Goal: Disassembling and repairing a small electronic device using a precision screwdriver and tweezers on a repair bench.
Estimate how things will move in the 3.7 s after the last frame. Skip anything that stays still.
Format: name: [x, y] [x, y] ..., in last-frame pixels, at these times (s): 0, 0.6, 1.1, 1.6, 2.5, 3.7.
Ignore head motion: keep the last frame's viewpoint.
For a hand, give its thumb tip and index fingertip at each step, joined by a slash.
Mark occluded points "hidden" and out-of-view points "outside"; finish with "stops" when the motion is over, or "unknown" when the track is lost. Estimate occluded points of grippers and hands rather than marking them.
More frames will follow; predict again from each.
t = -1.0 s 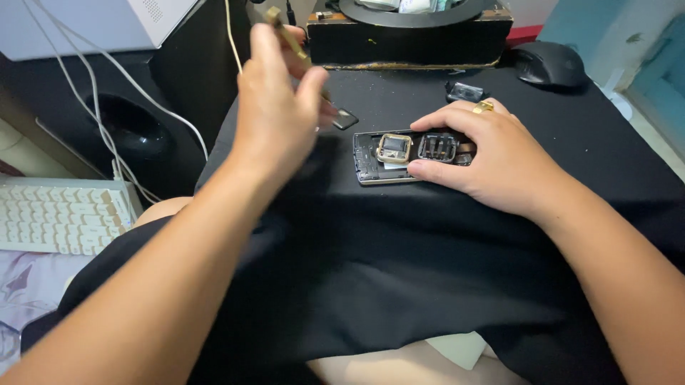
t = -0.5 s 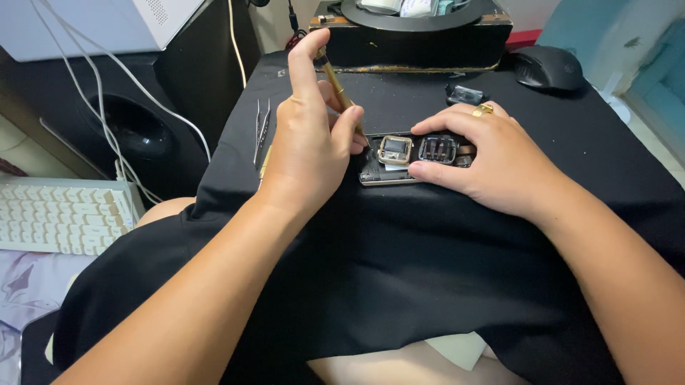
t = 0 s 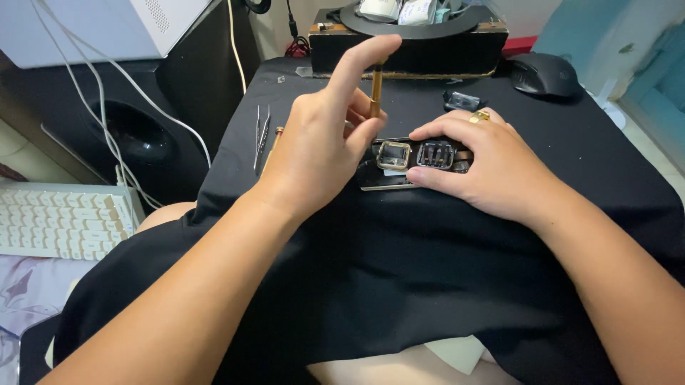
gold precision screwdriver: [376, 94] [372, 92] [367, 91] [362, 90] [284, 67] [337, 98]
left hand: [379, 122]/[391, 41] [378, 119]/[383, 42] [375, 119]/[373, 35] [376, 124]/[366, 34] [297, 67]/[283, 59] [349, 113]/[328, 41]
right hand: [413, 176]/[410, 140] [412, 175]/[409, 139] [413, 175]/[410, 139] [431, 172]/[423, 129] [422, 188]/[415, 127] [422, 188]/[415, 129]

